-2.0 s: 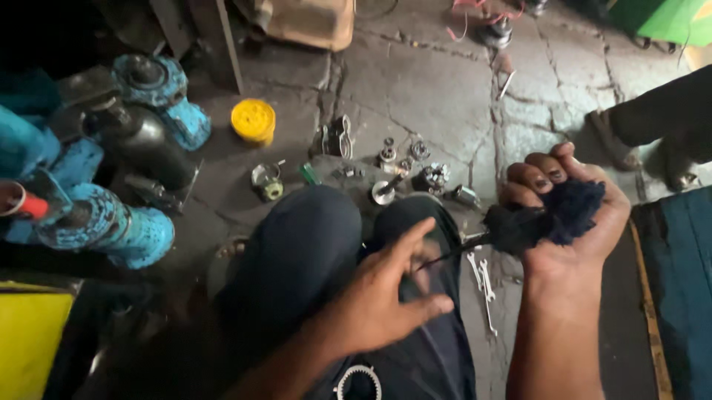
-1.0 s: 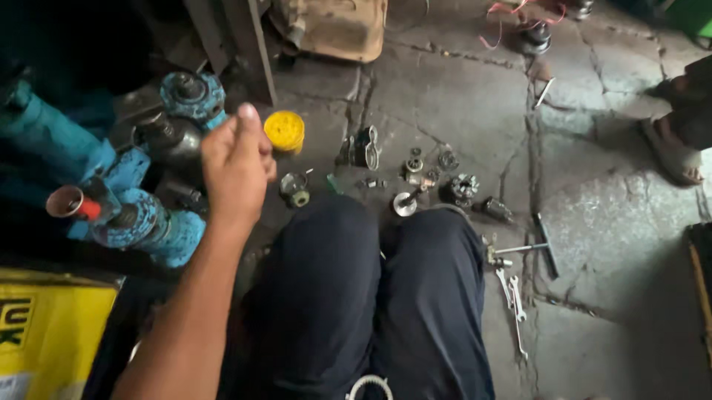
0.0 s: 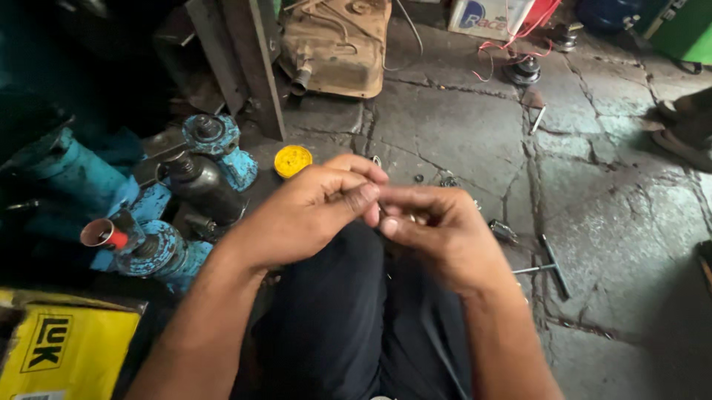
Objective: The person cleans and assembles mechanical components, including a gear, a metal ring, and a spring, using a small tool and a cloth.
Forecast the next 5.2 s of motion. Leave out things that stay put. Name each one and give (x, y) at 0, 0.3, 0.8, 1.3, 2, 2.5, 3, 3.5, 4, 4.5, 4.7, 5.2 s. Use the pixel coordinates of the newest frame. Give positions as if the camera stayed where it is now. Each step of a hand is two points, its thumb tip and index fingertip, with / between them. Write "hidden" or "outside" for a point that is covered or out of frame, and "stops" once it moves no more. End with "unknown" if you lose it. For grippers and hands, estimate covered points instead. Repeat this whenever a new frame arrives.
thin dark thread: (380, 211) (417, 221) (458, 270) (442, 289) (405, 313) (410, 371) (436, 370) (422, 355) (380, 268) (402, 273) (394, 285) (394, 323)
left hand: (372, 193)/(372, 218) (364, 217)/(362, 231) (385, 261)/(383, 257) (365, 270)/(367, 264) (350, 302)/(350, 295) (341, 360)/(341, 348) (341, 367)/(340, 356) (336, 340)/(335, 332) (300, 271)/(299, 249) (386, 253)/(354, 209) (367, 300)/(333, 239) (353, 388)/(324, 310)
right hand: (391, 220)/(381, 191) (468, 235)/(453, 231) (546, 289)/(540, 288) (542, 320)/(542, 314) (427, 333)/(474, 275) outside/(484, 386) outside (522, 374)/(523, 370) (462, 273)/(466, 269) (462, 275)/(466, 274) (461, 285)/(465, 282) (471, 320)/(474, 319)

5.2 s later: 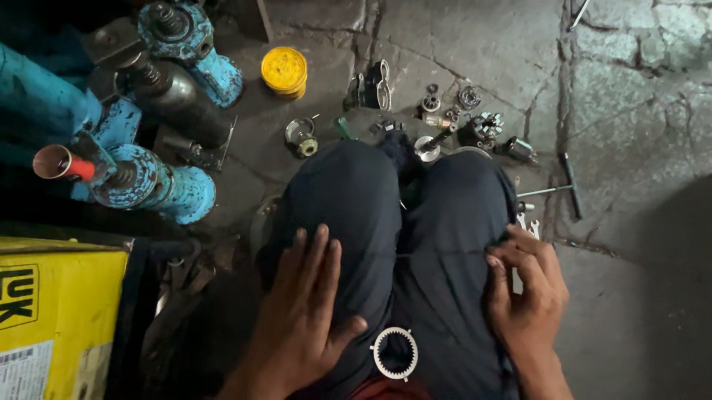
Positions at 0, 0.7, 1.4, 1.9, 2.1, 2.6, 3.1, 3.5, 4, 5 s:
thin dark thread: (409, 254) (402, 262) (454, 209) (455, 255) (453, 260) (456, 254) (454, 257) (456, 266) (461, 251) (502, 262)
metal ring gear with inner teeth: (395, 352) (395, 352) (395, 352) (395, 352) (395, 352) (395, 352) (395, 352) (393, 355) (452, 303) (519, 272)
left hand: (364, 320)/(331, 241) (305, 286)/(308, 265) (397, 251)/(402, 245) (458, 311)/(459, 306) (452, 326)/(459, 319) (470, 318)/(471, 291) (463, 330)/(471, 301) (391, 380)/(387, 369) (444, 301)/(441, 278) (524, 267)/(507, 255)
right hand: (494, 252)/(500, 251) (493, 256)/(497, 252) (530, 225)/(533, 225) (501, 289)/(502, 284) (499, 304)/(500, 290) (497, 301)/(503, 290) (494, 304)/(494, 287) (492, 298)/(496, 289) (515, 276)/(522, 272) (506, 296)/(510, 279)

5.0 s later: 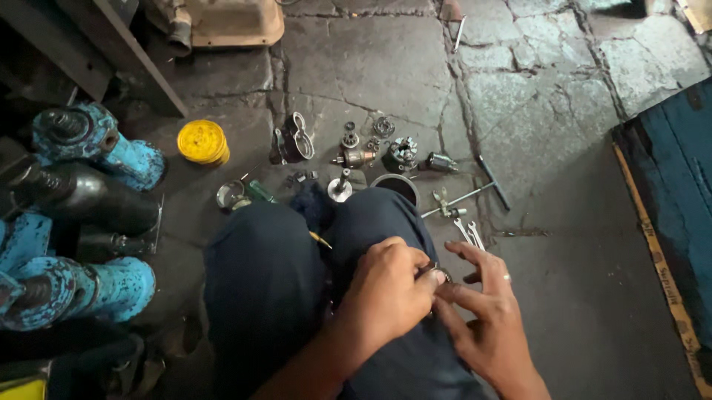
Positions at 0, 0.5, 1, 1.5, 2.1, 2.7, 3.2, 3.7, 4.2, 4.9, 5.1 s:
thin dark thread: (419, 274) (439, 274) (433, 260) (432, 297) (428, 315) (430, 312) (422, 304) (427, 303) (431, 329) (429, 323) (426, 333)
metal ring gear with inner teeth: (435, 280) (420, 282) (410, 275) (417, 275) stops
left hand: (441, 273)/(426, 265) (423, 268)/(411, 265) (411, 252)/(403, 245) (402, 337)/(399, 319) (426, 355)/(425, 345) (378, 298)/(376, 284) (389, 279)/(384, 260) (425, 346)/(416, 344) (445, 384)/(444, 379) (433, 368)/(433, 356) (434, 379)/(438, 362)
right hand: (435, 304)/(433, 288) (451, 278)/(453, 269) (460, 265)/(458, 260) (447, 305)/(449, 298) (440, 336)/(438, 323) (441, 336)/(450, 312) (434, 313)/(440, 305) (439, 314)/(437, 312) (445, 346)/(437, 339) (453, 350)/(431, 340) (437, 342)/(428, 340)

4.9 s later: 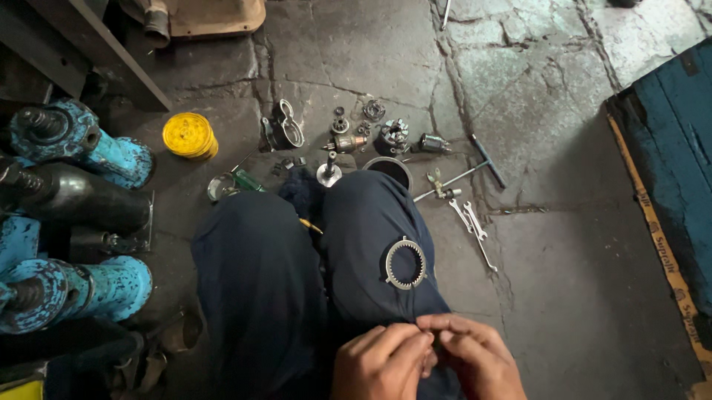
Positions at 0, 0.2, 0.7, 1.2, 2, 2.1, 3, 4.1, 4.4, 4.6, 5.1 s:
thin dark thread: (419, 310) (418, 320) hidden hidden (301, 69) (298, 71) (290, 66) (269, 95) (267, 106) (269, 85) (278, 91)
metal ring gear with inner teeth: (405, 264) (405, 264) (401, 271) (335, 138) (210, 52) (208, 58) (204, 44) (215, 58) (219, 61) (213, 55) (214, 57)
left hand: (424, 353)/(424, 342) (426, 364)/(429, 348) (391, 256)/(388, 247) (315, 118)/(315, 103) (252, 74)/(209, 77) (252, 71)/(207, 79) (238, 58)/(199, 68) (246, 66)/(236, 63) (246, 67)/(238, 69) (241, 69)/(234, 65) (253, 81)/(234, 57)
right hand: (445, 335)/(424, 326) (429, 328)/(420, 327) (421, 327)/(419, 332) (417, 194)/(416, 202) (340, 66)/(337, 74) (333, 68)/(331, 74) (337, 39)/(331, 84) (284, 106)/(285, 111) (295, 69)/(301, 123) (299, 64)/(310, 127) (304, 62)/(297, 98)

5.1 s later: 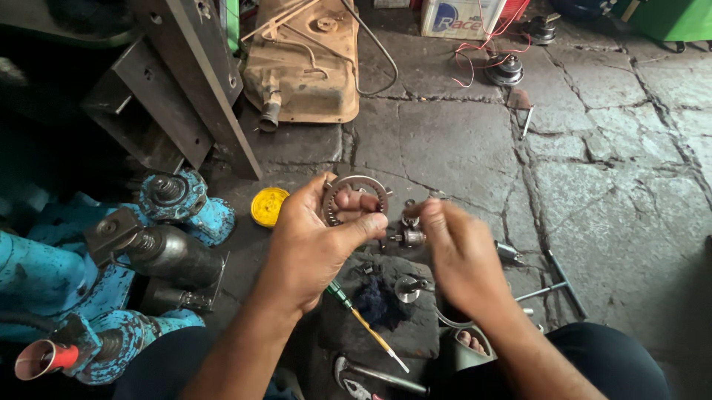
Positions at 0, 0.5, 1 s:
thin dark thread: (396, 226) (400, 255) (405, 260)
metal ring gear with inner teeth: (356, 204) (370, 218) (374, 224)
left hand: (380, 221)/(367, 197) (391, 239)/(382, 216) (396, 250)/(389, 221)
right hand: (424, 203)/(405, 225) (402, 248)/(393, 240) (415, 239)/(389, 223)

